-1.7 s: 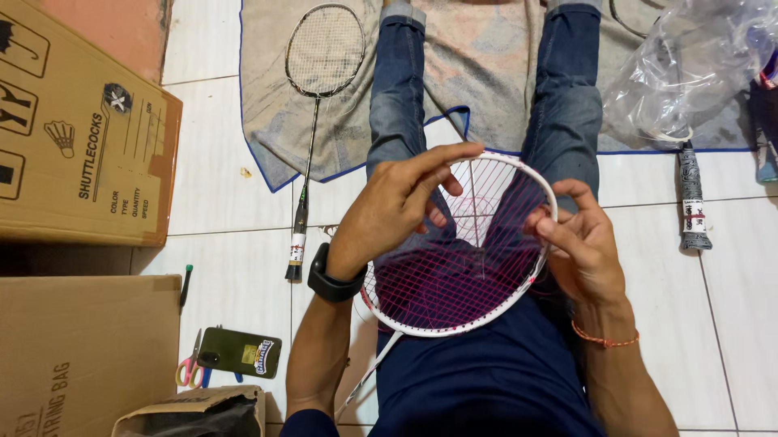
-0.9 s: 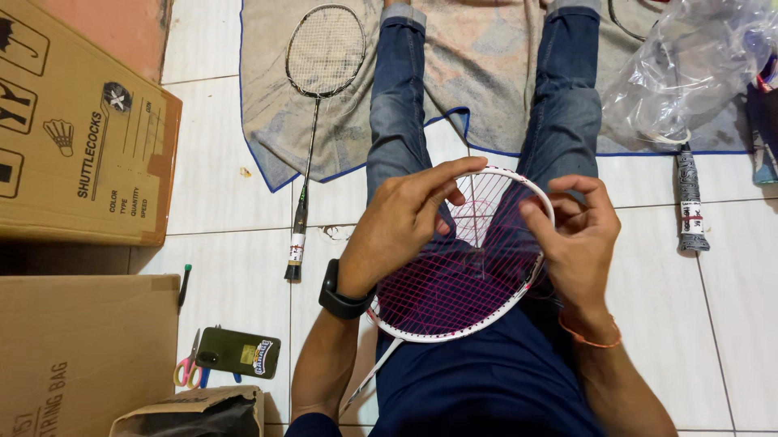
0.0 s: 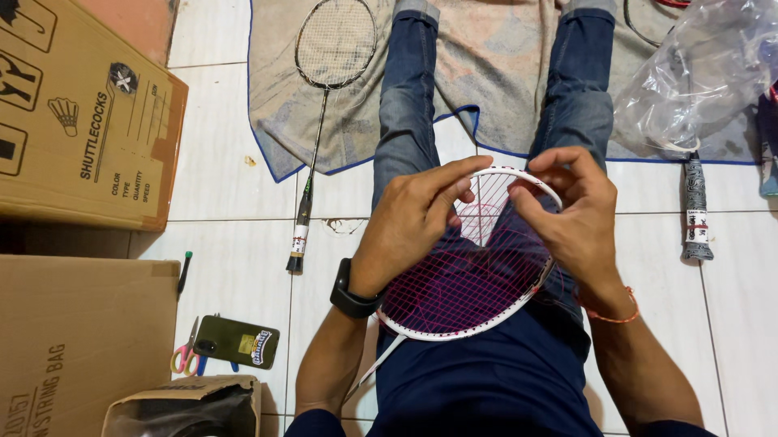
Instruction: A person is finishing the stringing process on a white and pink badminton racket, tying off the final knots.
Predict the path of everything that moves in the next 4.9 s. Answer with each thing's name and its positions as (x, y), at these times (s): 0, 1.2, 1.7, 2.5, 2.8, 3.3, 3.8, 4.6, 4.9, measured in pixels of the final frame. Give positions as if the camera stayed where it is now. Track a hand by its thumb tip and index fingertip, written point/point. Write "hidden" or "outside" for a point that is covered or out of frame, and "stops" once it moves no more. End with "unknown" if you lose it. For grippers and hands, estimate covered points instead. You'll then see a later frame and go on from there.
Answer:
white and pink badminton racket with pink strings: (468, 256) (466, 260) (465, 260) (467, 261) (463, 262) (499, 253) (506, 252) (497, 249) (497, 250)
left hand: (464, 184)/(493, 159) (451, 198)/(461, 194) (441, 204)/(445, 190) (435, 202)/(440, 200) (427, 214)/(433, 196) (459, 201)/(469, 194) (467, 199)/(476, 196) (436, 207)/(432, 196) (433, 209)/(427, 196)
right hand: (515, 188)/(539, 160) (470, 203)/(468, 156) (477, 194)/(468, 141) (454, 209)/(436, 143) (455, 208)/(432, 158) (500, 195)/(481, 145) (492, 196)/(465, 141) (465, 223)/(474, 229) (462, 217)/(469, 225)

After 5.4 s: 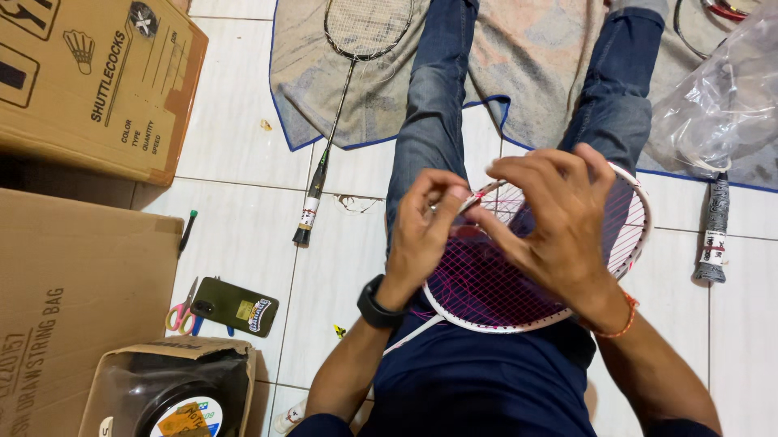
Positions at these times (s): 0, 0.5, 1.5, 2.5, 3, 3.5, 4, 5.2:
white and pink badminton racket with pink strings: (529, 249) (357, 162) (359, 159) (436, 177) (434, 171) (434, 174) (416, 155) (460, 157)
left hand: (459, 192)/(464, 191) (435, 153)/(472, 139) (474, 186)/(503, 145) (505, 201)/(526, 167) (501, 205)/(529, 167) (508, 207)/(534, 172) (515, 179)/(537, 189) (566, 215)/(584, 233)
right hand: (469, 203)/(485, 190) (576, 142)/(582, 146) (628, 144)/(627, 149) (566, 179)/(553, 168) (549, 189)/(548, 208) (544, 200)/(541, 196) (576, 187)/(589, 210) (623, 209)/(632, 213)

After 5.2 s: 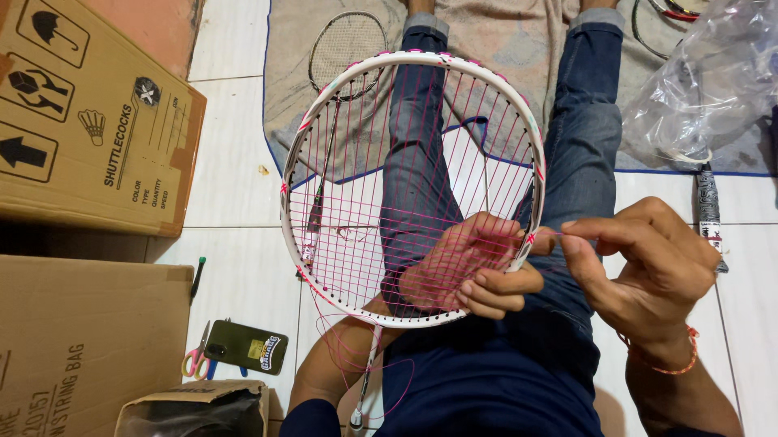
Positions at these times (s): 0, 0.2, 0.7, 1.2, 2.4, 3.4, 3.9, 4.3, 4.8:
white and pink badminton racket with pink strings: (411, 194) (409, 195) (415, 198) (465, 205) (494, 223) (502, 231) (511, 238) (514, 241) (518, 246)
left hand: (514, 234)/(528, 251) (516, 235)/(520, 259) (524, 224)/(483, 270) (539, 246)/(552, 241) (481, 157)/(510, 120) (482, 163)/(513, 127) (492, 174)/(525, 137) (498, 183)/(530, 142) (505, 191)/(536, 149)
right hand: (567, 223)/(574, 225) (560, 223)/(561, 228) (544, 232)/(557, 218) (565, 227)/(553, 206) (553, 240)/(557, 227) (582, 221)/(610, 193) (592, 217)/(613, 191) (591, 206)/(606, 181) (580, 199)/(600, 170)

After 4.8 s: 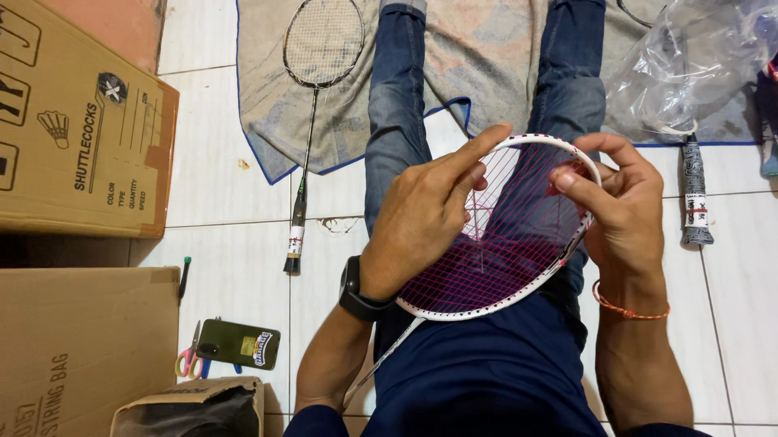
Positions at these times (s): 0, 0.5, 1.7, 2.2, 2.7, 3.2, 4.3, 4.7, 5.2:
white and pink badminton racket with pink strings: (494, 229) (490, 236) (490, 251) (492, 251) (485, 250) (468, 251) stops
left hand: (475, 174)/(504, 127) (469, 179)/(498, 139) (478, 199)/(488, 173) (476, 198)/(477, 185) (454, 203)/(464, 188) (423, 203)/(427, 202) (415, 210)/(403, 183) stops
right hand: (556, 178)/(575, 146) (532, 170)/(553, 134) (509, 195)/(506, 148) (495, 197)/(480, 142) (481, 192)/(461, 146) (470, 194)/(462, 165) (447, 221)/(459, 229) (441, 220)/(451, 224) (436, 217)/(449, 221)

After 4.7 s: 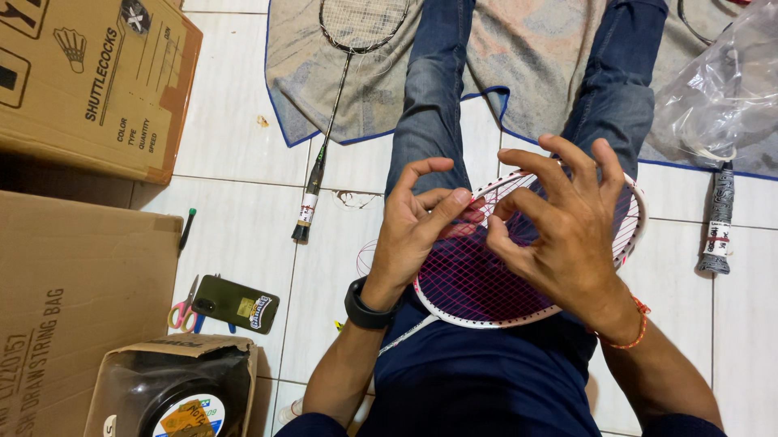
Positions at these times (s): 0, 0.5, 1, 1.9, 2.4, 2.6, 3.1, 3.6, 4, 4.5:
white and pink badminton racket with pink strings: (523, 245) (522, 245) (522, 245) (348, 176) (321, 180) (408, 198) (412, 192) (396, 193) (382, 167) (418, 163)
left hand: (465, 195)/(453, 168) (463, 195)/(454, 171) (463, 193)/(453, 171) (429, 137)/(460, 129) (472, 186)/(498, 172) (505, 193)/(520, 138) (504, 199)/(527, 154) (491, 191)/(509, 141) (483, 190)/(508, 142) (498, 188)/(525, 149)
right hand: (492, 210)/(504, 216) (488, 206)/(502, 212) (487, 208)/(502, 212) (603, 129)/(627, 151) (619, 117)/(634, 146) (586, 162)/(575, 155) (562, 207)/(559, 162) (560, 157)/(572, 140) (582, 140)/(577, 117) (577, 148)/(562, 143)

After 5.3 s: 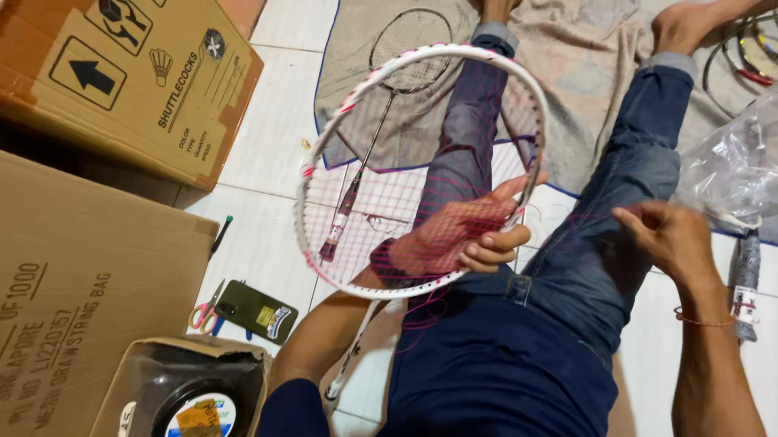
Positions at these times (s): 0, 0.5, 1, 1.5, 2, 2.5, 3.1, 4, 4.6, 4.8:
white and pink badminton racket with pink strings: (419, 176) (452, 187) (461, 193) (447, 186) (459, 180) (469, 192) (477, 192) (521, 209) (539, 236) (528, 237)
left hand: (509, 209)/(544, 177) (532, 221)/(560, 196) (543, 224)/(574, 199) (533, 209)/(567, 187) (544, 215)/(583, 216) (576, 246)/(600, 263) (579, 244)/(547, 274) (517, 144)/(563, 145) (563, 157)/(620, 142) (544, 167)/(603, 147)
right hand: (616, 205)/(635, 220) (560, 215)/(577, 247) (581, 228)/(569, 228) (577, 207)/(576, 206) (594, 223)/(620, 274) (635, 240)/(635, 213) (628, 238)/(630, 244) (612, 245)/(612, 216) (601, 279)/(605, 253) (591, 259)/(601, 243)

